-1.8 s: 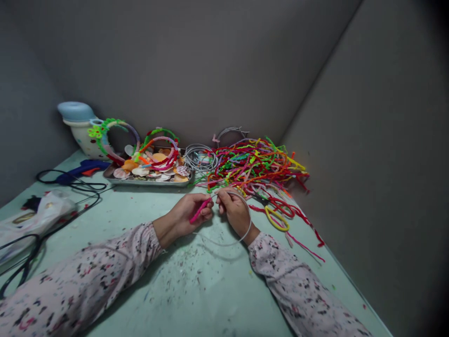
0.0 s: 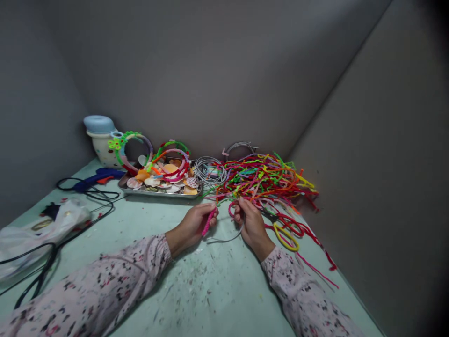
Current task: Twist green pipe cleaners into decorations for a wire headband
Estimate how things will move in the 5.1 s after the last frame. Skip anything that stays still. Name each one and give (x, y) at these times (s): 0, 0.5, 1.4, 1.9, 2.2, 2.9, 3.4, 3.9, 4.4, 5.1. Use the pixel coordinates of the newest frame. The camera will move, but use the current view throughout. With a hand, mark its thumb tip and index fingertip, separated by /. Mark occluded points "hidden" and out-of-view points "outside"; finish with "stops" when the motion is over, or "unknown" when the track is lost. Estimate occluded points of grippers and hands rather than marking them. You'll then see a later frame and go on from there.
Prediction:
left hand: (217, 206)/(215, 211) (215, 203)/(213, 207) (216, 205)/(217, 207) (216, 202)/(218, 208) (217, 205)/(217, 208) (225, 199)/(226, 201) (222, 199)/(224, 202) (222, 198)/(220, 202) stops

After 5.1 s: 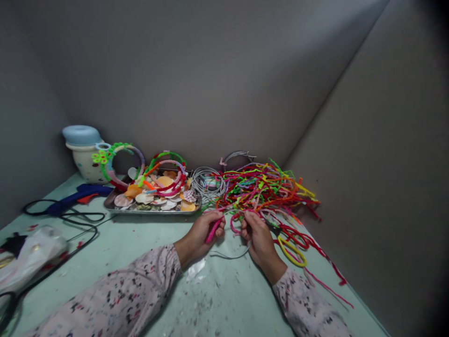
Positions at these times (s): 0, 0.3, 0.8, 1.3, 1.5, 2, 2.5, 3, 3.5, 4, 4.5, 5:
wire headband partly wrapped in pink: (244, 214) (244, 213) (243, 213) (244, 214) (244, 214) (244, 215) (245, 214) (246, 214) (245, 215) (257, 216) stops
right hand: (245, 211)/(244, 219) (245, 211)/(245, 220) (245, 211)/(244, 219) (245, 211)/(243, 220) (245, 211)/(244, 220) (246, 212)/(244, 219) (246, 212)/(244, 221) (246, 212)/(245, 221) (246, 212)/(244, 221) (256, 210)/(254, 215) (259, 209)/(256, 214) (260, 209)/(250, 212)

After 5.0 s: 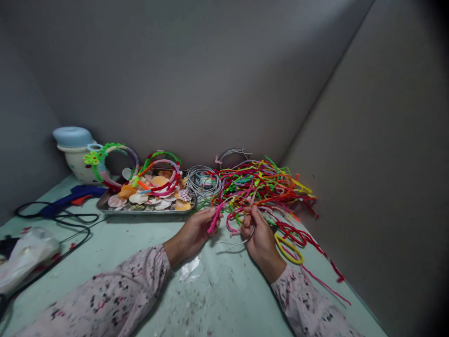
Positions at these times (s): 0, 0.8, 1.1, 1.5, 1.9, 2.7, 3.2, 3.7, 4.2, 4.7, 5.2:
wire headband partly wrapped in pink: (252, 213) (242, 214) (235, 229) (230, 234) stops
right hand: (255, 207)/(245, 210) (245, 209)/(245, 217) (234, 218)/(235, 228) (235, 225)/(230, 227) (271, 179)/(266, 180) (262, 186)/(259, 188) (267, 194)/(262, 189) (260, 197)/(260, 200) (264, 204)/(262, 204) (280, 187)/(278, 185) (267, 190)/(266, 190)

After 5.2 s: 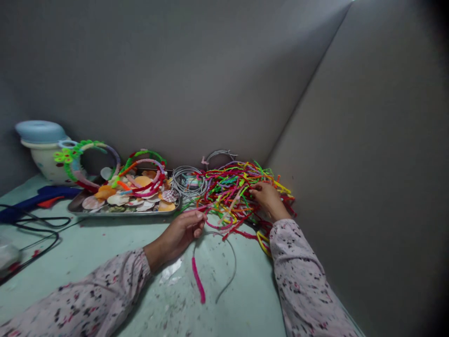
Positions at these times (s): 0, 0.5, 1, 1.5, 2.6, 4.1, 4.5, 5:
wire headband partly wrapped in pink: (215, 233) (215, 233) (215, 233) (214, 233) (215, 234) (221, 244) stops
green pipe cleaner: hidden hidden hidden (221, 197) (219, 200) (230, 224) (232, 229) (232, 229)
left hand: (205, 216)/(205, 219) (202, 214)/(205, 218) (203, 214)/(205, 217) (204, 217)/(205, 219) (208, 220)/(209, 224) (220, 247)/(214, 250) (221, 248)/(218, 251) (220, 245)/(218, 241)
right hand: (251, 190)/(251, 190) (245, 195)/(248, 199) (251, 188)/(254, 196) (226, 189)/(223, 189) (225, 198)/(224, 196) (235, 220)/(236, 219) (241, 217)/(243, 218) (251, 213)/(252, 217)

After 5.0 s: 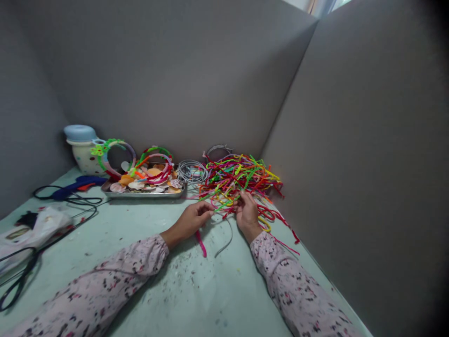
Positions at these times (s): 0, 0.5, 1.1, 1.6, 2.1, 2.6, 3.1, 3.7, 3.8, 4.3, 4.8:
left hand: (215, 213)/(214, 212) (219, 216)/(217, 213) (218, 218)/(217, 213) (216, 220)/(218, 215) (221, 223)/(220, 220) (216, 212)/(215, 212) (214, 211)/(213, 214) (217, 215)/(217, 220) (217, 216)/(218, 219) (212, 212)/(211, 222) (216, 219)/(213, 228)
right hand: (241, 191)/(242, 195) (241, 191)/(243, 194) (243, 189)/(243, 193) (243, 190)/(245, 194) (241, 189)/(242, 192) (228, 195)/(222, 197) (226, 197)/(224, 199) stops

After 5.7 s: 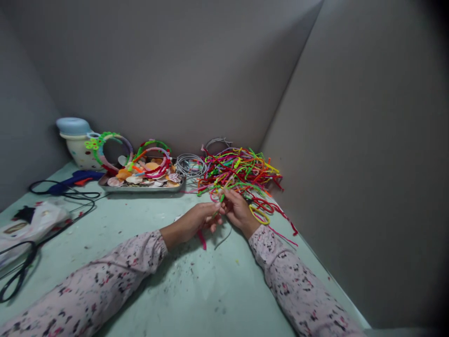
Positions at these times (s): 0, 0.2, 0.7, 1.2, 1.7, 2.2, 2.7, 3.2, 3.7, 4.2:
green pipe cleaner: (222, 199) (219, 200) (223, 198) (229, 200) (232, 201) (215, 221) (223, 208) (226, 208) (218, 202) (222, 206)
left hand: (223, 206)/(226, 215) (221, 205)/(220, 214) (218, 202)/(217, 209) (221, 207)/(221, 215) (228, 212)/(230, 217) (225, 210)/(224, 220) (224, 208)/(225, 218) (228, 212)/(228, 223) (217, 205)/(221, 213) (219, 209)/(222, 217)
right hand: (224, 190)/(224, 195) (221, 192)/(219, 196) (237, 183)/(237, 185) (248, 180)/(240, 187) (248, 179)/(243, 188) (232, 183)/(228, 189) (248, 178)/(240, 186) (251, 177)/(243, 185) (243, 184)/(243, 182) (246, 181)/(244, 180)

